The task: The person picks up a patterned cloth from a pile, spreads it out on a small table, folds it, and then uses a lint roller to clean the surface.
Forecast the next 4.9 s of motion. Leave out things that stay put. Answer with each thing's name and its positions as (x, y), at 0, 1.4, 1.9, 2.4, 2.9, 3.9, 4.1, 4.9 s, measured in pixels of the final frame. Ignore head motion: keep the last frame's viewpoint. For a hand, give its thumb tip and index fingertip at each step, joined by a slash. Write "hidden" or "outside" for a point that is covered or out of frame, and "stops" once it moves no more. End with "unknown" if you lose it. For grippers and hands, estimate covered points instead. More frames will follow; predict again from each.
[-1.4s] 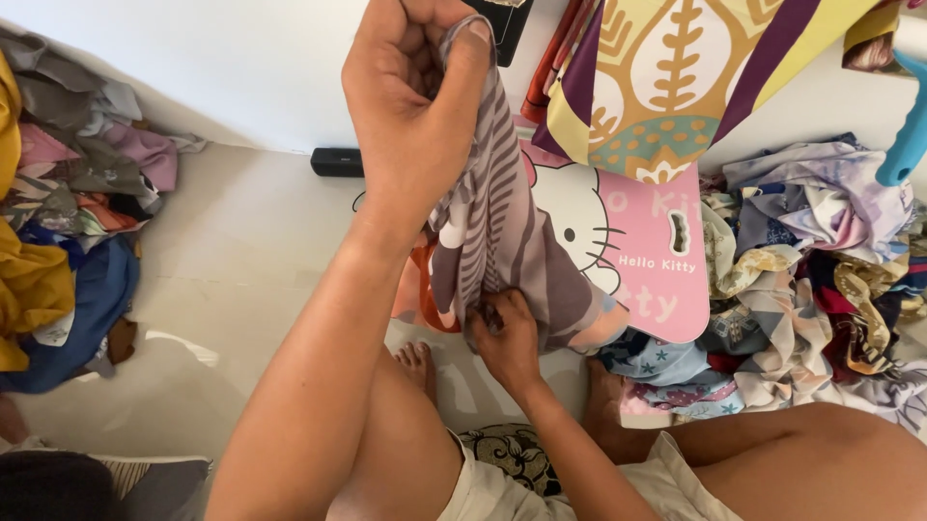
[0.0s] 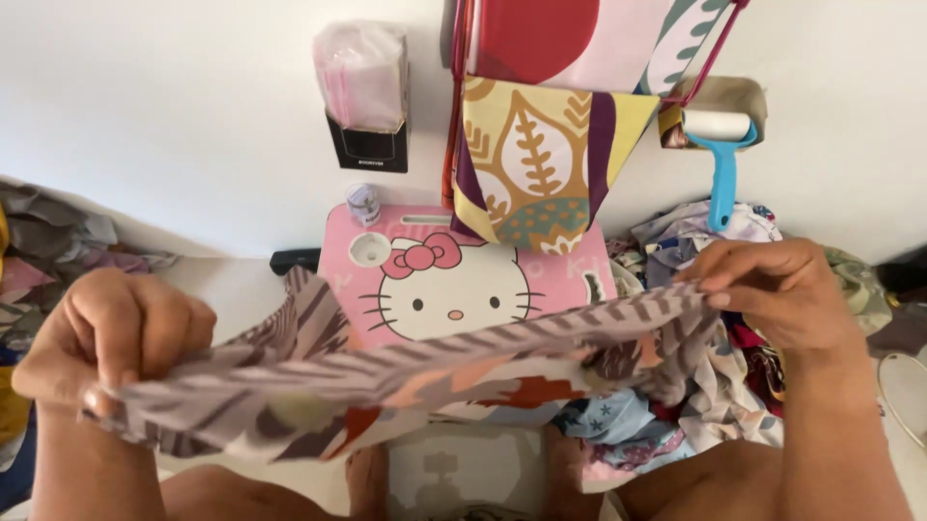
mauve patterned scarf with striped border: (420, 379) (454, 319) (466, 332) (478, 328) (477, 329) (459, 313) (459, 315) (450, 302)
left hand: (135, 382)/(130, 383) (317, 255)/(320, 240) (517, 283)/(518, 261) (512, 275)/(510, 268) (506, 267)/(506, 259) (480, 227)/(481, 217) (472, 217)/(472, 208) (434, 187)/(431, 183)
right hand: (709, 299)/(707, 285) (604, 250)/(605, 235) (527, 271)/(529, 255) (530, 277)/(532, 267) (527, 280)/(537, 272) (515, 311)/(544, 315) (515, 316)/(536, 320) (538, 318)/(568, 331)

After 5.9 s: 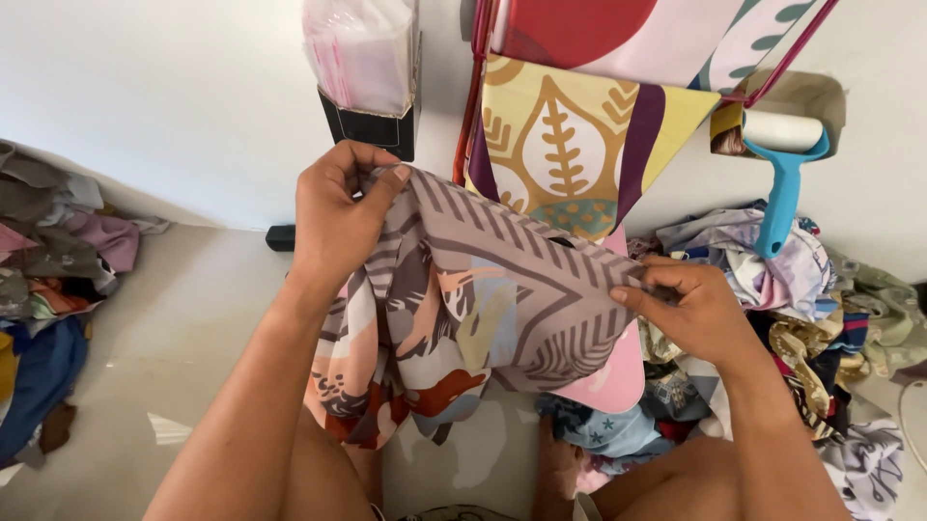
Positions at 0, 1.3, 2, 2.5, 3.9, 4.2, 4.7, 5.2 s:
mauve patterned scarf with striped border: (456, 304) (464, 294) (489, 313) (504, 319) (484, 316) (485, 316) (481, 319) (490, 338)
left hand: (393, 176)/(392, 169) (395, 184)/(390, 178) (428, 233)/(439, 215) (426, 243)/(450, 226) (400, 223)/(402, 215) (402, 225)/(399, 219) (404, 230)/(401, 224) (390, 276)/(387, 272)
right hand: (618, 294)/(657, 320) (669, 252)/(675, 237) (715, 244)/(709, 219) (728, 246)/(728, 221) (715, 253)/(726, 230) (715, 252)/(727, 227) (722, 247)/(731, 226) (764, 260)/(770, 240)

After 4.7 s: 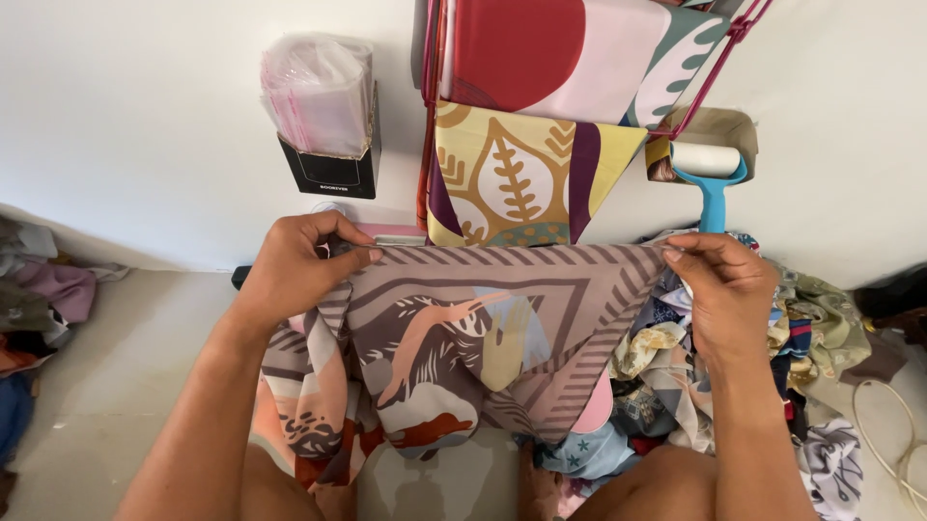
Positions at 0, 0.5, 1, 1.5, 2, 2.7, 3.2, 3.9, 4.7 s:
mauve patterned scarf with striped border: (449, 343) (456, 361) (452, 358) (435, 364) (382, 369) (426, 384) stops
left hand: (369, 261)/(367, 256) (356, 307)/(352, 303) (379, 247)/(362, 226) (371, 234)/(387, 219) (436, 257)/(438, 235) (486, 301)/(495, 275) (487, 300)/(489, 292) (484, 295)/(485, 285) (481, 292)/(482, 283)
right hand: (669, 259)/(675, 240) (705, 270)/(707, 251) (638, 249)/(640, 236) (540, 285)/(533, 287) (469, 283)/(462, 307) (499, 300)/(500, 301) (503, 298)/(505, 284) (512, 289)/(509, 270) (513, 279)/(508, 269)

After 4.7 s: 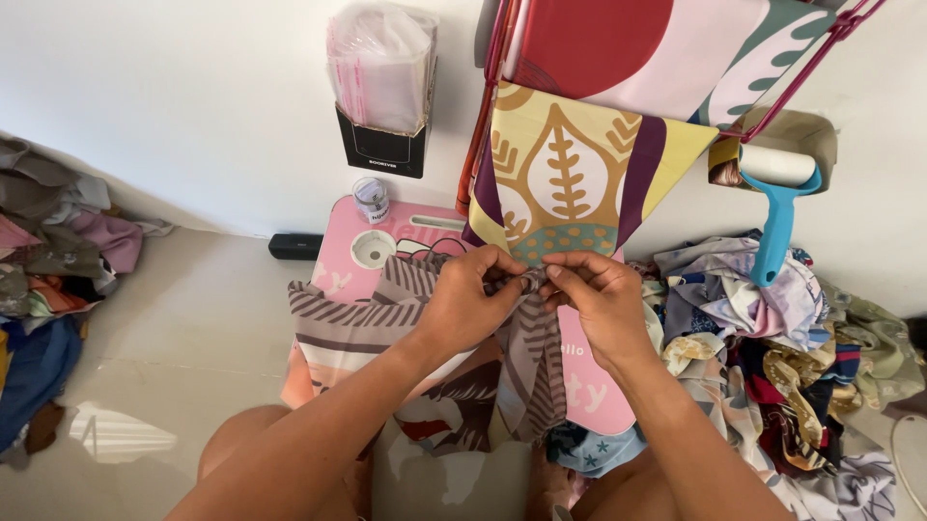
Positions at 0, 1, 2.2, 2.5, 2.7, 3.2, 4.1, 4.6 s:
mauve patterned scarf with striped border: (456, 373) (453, 372) (457, 375) (453, 371) (457, 370) (511, 384) (599, 386) (567, 372)
left hand: (517, 281)/(519, 271) (517, 282)/(520, 270) (521, 280)/(522, 269) (530, 292)/(526, 273) (526, 302)/(522, 285) (494, 337)/(491, 301) (385, 305)/(373, 299) (325, 251)/(295, 274)
right hand: (551, 271)/(546, 259) (541, 277)/(542, 259) (529, 280)/(537, 267) (538, 283)/(542, 269) (552, 288)/(558, 273) (752, 315)/(776, 294) outside (923, 318)/outside

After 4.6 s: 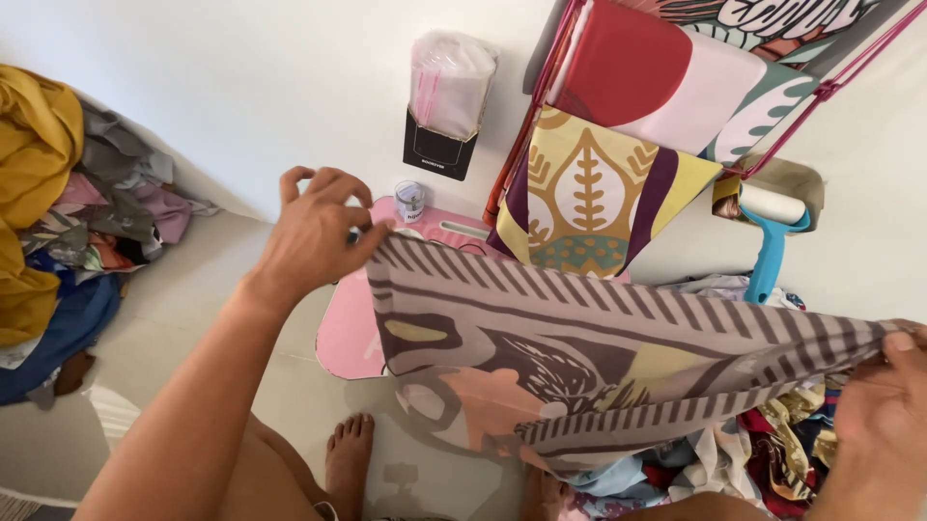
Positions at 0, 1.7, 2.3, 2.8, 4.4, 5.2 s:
mauve patterned scarf with striped border: (579, 355) (533, 425) (517, 390) (547, 407) (549, 406) (520, 440)
left hand: (387, 224)/(358, 242) (177, 275)/(188, 245) (205, 274)/(226, 248) (216, 301)/(237, 272) (268, 321)/(270, 304) (164, 333)/(138, 325)
right hand: (896, 343)/(906, 324) (894, 454)/(895, 429) (879, 440)/(879, 417) (915, 463)/(918, 440) (878, 489)/(899, 472) unknown

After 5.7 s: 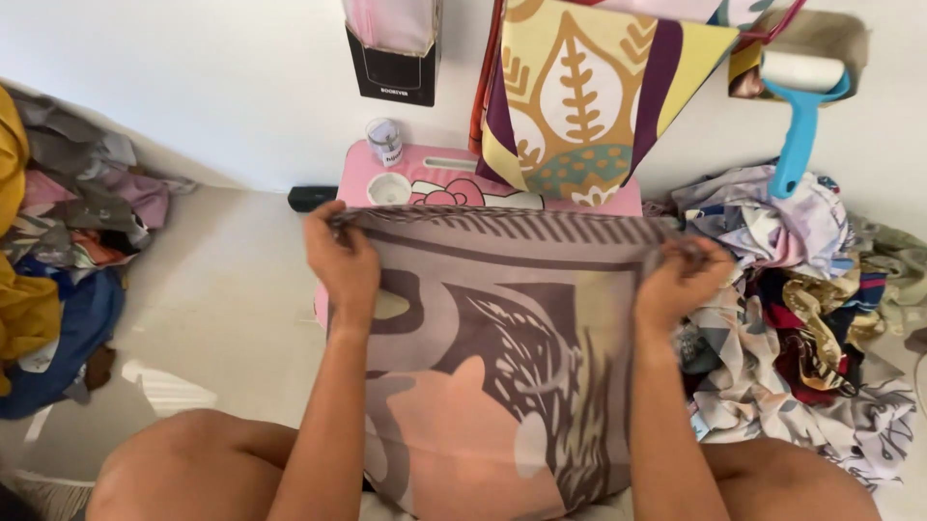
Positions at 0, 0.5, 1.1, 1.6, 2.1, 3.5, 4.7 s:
mauve patterned scarf with striped border: (500, 355) (496, 283) (487, 286) (484, 273) (492, 274) (498, 299) (498, 298)
left hand: (347, 233)/(341, 206) (378, 225)/(375, 202) (375, 224)/(373, 197) (369, 215)/(368, 189) (370, 231)/(370, 199) (343, 263)/(346, 239) (349, 262)/(342, 249)
right hand: (681, 248)/(700, 241) (619, 244)/(633, 229) (611, 231)/(627, 215) (599, 217)/(618, 204) (599, 225)/(624, 224) (664, 261)/(671, 264) (659, 276)/(655, 285)

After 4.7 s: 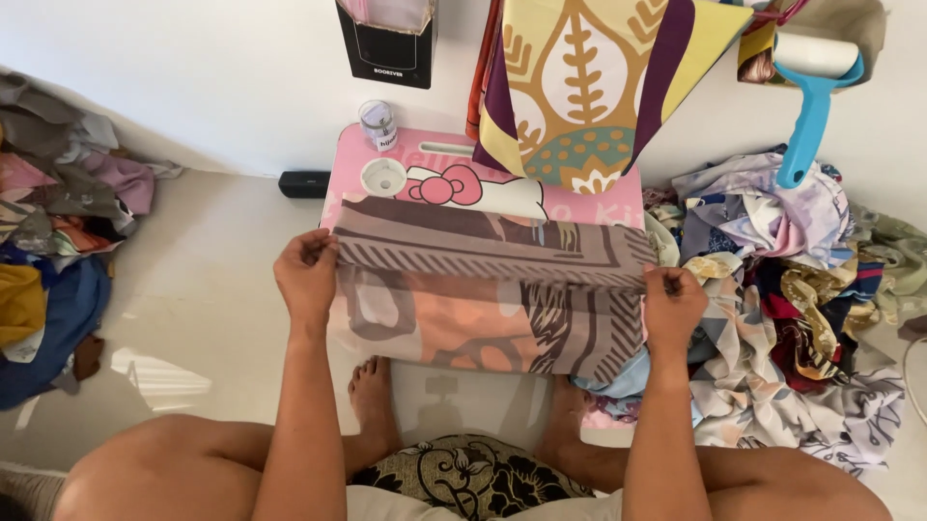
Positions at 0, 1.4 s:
left hand: (335, 250)/(328, 236) (323, 264)/(317, 242)
right hand: (654, 269)/(651, 278) (651, 282)/(645, 296)

